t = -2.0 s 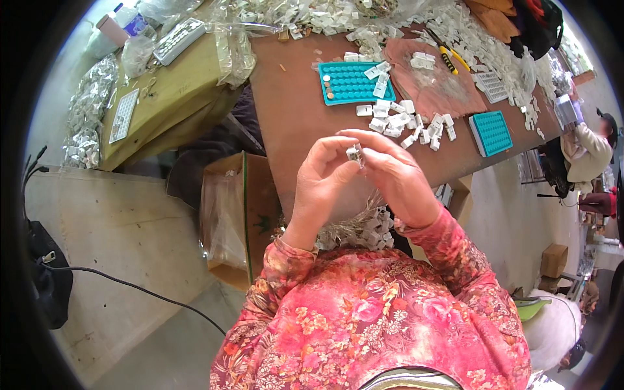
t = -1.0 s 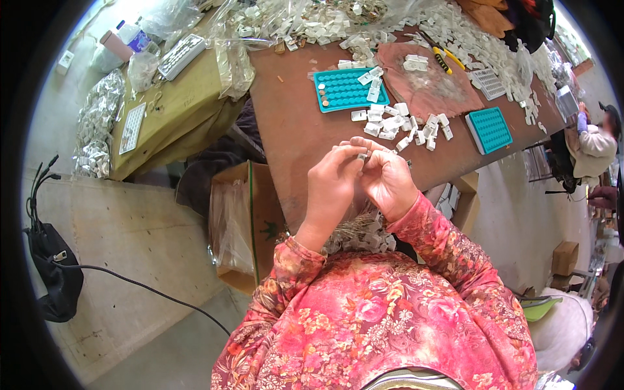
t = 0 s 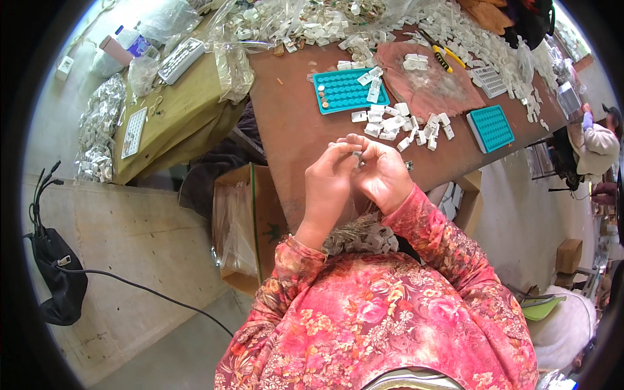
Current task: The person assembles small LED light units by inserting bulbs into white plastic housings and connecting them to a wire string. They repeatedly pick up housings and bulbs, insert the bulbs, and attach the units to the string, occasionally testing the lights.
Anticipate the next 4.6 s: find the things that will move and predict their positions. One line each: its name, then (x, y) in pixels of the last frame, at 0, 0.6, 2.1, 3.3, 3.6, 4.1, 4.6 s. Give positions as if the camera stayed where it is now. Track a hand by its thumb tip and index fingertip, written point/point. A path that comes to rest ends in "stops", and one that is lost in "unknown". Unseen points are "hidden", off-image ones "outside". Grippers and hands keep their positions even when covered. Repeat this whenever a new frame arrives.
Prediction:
white plastic hinged housing: (359, 158) (342, 150) (265, 159) hidden hidden hidden hidden
small circuit board with LED wire: hidden hidden (339, 165) (377, 197) (373, 197) (339, 187) (323, 192)
left hand: (352, 158)/(356, 148) (335, 149)/(340, 138) (298, 172)/(275, 155) (365, 142)/(358, 133) (390, 133)/(378, 124) (320, 147)/(318, 142) (325, 198)/(324, 180)
right hand: (363, 157)/(350, 136) (373, 125)/(361, 109) (345, 163)/(343, 164) (380, 208)/(383, 200) (375, 211)/(376, 202) (343, 201)/(341, 193) (335, 199)/(328, 193)

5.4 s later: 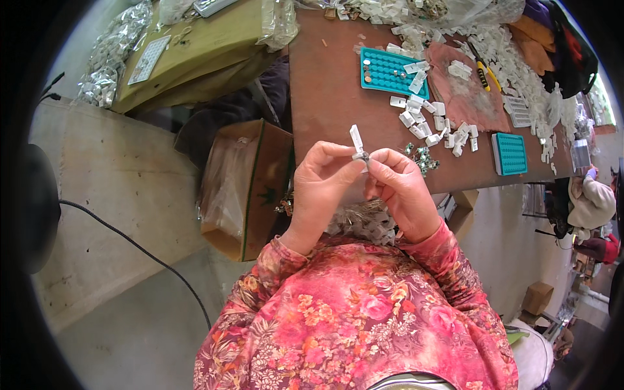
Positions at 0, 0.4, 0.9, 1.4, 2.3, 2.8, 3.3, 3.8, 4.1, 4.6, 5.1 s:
white plastic hinged housing: (358, 144) (388, 171) (356, 140) (348, 131) (384, 129) (382, 128) (380, 128) (377, 126) (379, 125) (384, 127) (386, 129)
small circuit board with LED wire: (365, 157) (378, 185) (359, 154) (369, 148) (385, 139) (384, 138) (382, 138) (379, 135) (381, 136) (385, 138) (388, 141)
left hand: (359, 165)/(351, 152) (377, 191)/(372, 177) (358, 154)/(347, 149) (339, 135)/(346, 134) (375, 135)/(375, 132) (372, 136)/(374, 131) (371, 135)/(373, 130) (367, 133)/(369, 129) (370, 134)/(371, 129) (377, 139)/(377, 133) (377, 136)/(377, 133)
right hand: (375, 163)/(367, 164) (379, 185)/(383, 177) (370, 170)/(370, 171) (382, 156)/(383, 150) (402, 79)/(407, 75) (419, 69)/(422, 70) (411, 73)/(414, 69) (410, 76)/(409, 72) (407, 93)/(407, 88) (395, 142)/(396, 134) (400, 136)/(396, 127)

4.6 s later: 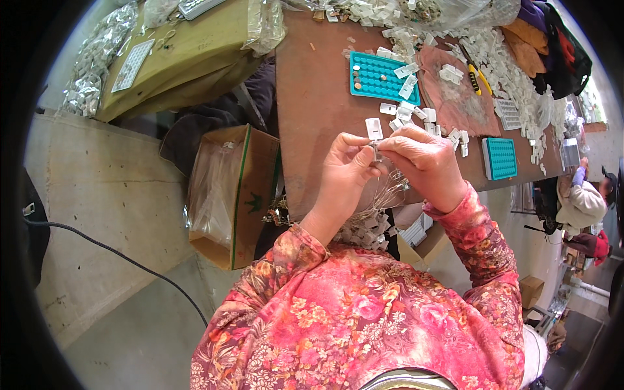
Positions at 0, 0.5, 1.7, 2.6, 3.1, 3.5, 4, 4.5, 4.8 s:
silver button cell battery: (383, 78) (383, 78) (384, 77) (384, 126) (380, 146) (382, 151) hidden hidden hidden
right hand: (385, 153)/(387, 145) (391, 147)/(387, 139) (392, 77)/(388, 69) (400, 131)/(396, 124) (391, 153)/(390, 144) (390, 157)/(391, 152) (389, 153)/(391, 148) (386, 168)/(374, 150) (400, 147)/(396, 125)

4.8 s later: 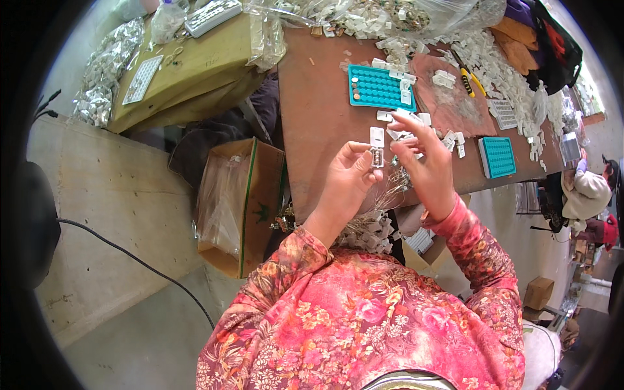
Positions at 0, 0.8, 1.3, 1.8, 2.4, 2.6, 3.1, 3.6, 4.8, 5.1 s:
white plastic hinged housing: (377, 147) (384, 169) (375, 170) (370, 152) (379, 166) (376, 162) (376, 161) (373, 156) (382, 161) (385, 164)
left hand: (365, 154)/(371, 148) (372, 157)/(384, 154) (362, 160)/(370, 158) (359, 150)/(362, 143) (369, 163)/(368, 156) (367, 162)/(367, 155) (364, 155)/(368, 150) (361, 153)/(367, 147) (371, 156)/(380, 148) (375, 159)/(383, 150)
right hand: (396, 150)/(391, 129) (390, 178)/(388, 161) (377, 179)/(379, 163) (455, 185)/(458, 173) (443, 103)/(440, 98) (447, 106)/(447, 103) (435, 98)/(435, 94) (460, 103)/(455, 101) (401, 159)/(392, 153) (399, 162)/(385, 150)

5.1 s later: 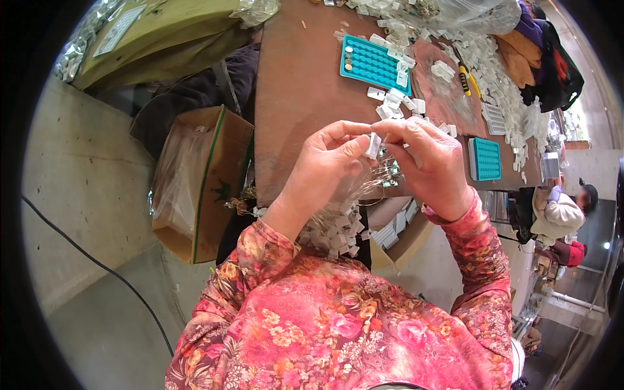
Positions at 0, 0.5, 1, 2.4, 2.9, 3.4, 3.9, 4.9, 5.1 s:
white plastic hinged housing: (373, 146) (371, 148) (370, 150) (298, 205) hidden hidden hidden hidden hidden
white plastic hinged housing: hidden hidden hidden (410, 83) (395, 152) (335, 173) (320, 166) (334, 128) (335, 130)
small circuit board with LED wire: hidden hidden hidden hidden hidden hidden (391, 147) (348, 149) (347, 150)
left hand: (363, 138)/(372, 130) (364, 140)/(371, 135) (361, 141)/(370, 136) (291, 214)/(292, 194) (323, 233)/(332, 213) (314, 166)/(331, 162) (300, 162)/(309, 160) (337, 156)/(324, 140) (338, 158)/(324, 142)
right hand: (392, 145)/(380, 128) (394, 148)/(393, 138) (386, 151)/(387, 143) (422, 98)/(426, 97) (421, 154)/(425, 145) (397, 144)/(397, 128) (399, 149)/(399, 141) (357, 155)/(353, 137) (355, 161)/(354, 141)

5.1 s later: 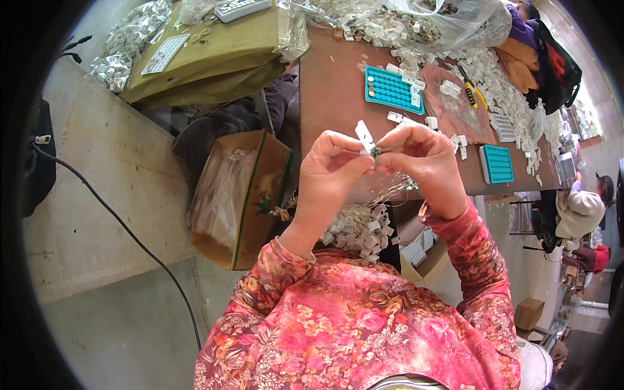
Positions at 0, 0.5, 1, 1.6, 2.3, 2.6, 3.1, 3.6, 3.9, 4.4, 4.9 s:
white plastic hinged housing: (366, 138) (374, 144) (376, 150) (359, 138) (361, 142) (364, 144) (337, 124) (358, 121) (363, 129) stops
small circuit board with LED wire: (375, 152) (380, 161) (379, 167) (366, 156) (369, 160) (369, 153) (345, 134) (363, 130) (366, 138) stops
left hand: (369, 159)/(359, 147) (375, 165)/(364, 153) (378, 172)/(365, 157) (363, 146)/(352, 145) (365, 149)/(354, 147) (352, 139)/(359, 145) (327, 123)/(332, 127) (350, 120)/(352, 121) (356, 132)/(357, 129) stops
right hand: (382, 159)/(380, 146) (386, 165)/(386, 158) (385, 171)/(388, 155) (370, 180)/(371, 181) (380, 166)/(375, 169) (374, 168)/(370, 170) (393, 115)/(393, 108) (369, 78)/(370, 76) (373, 84)/(373, 80) stops

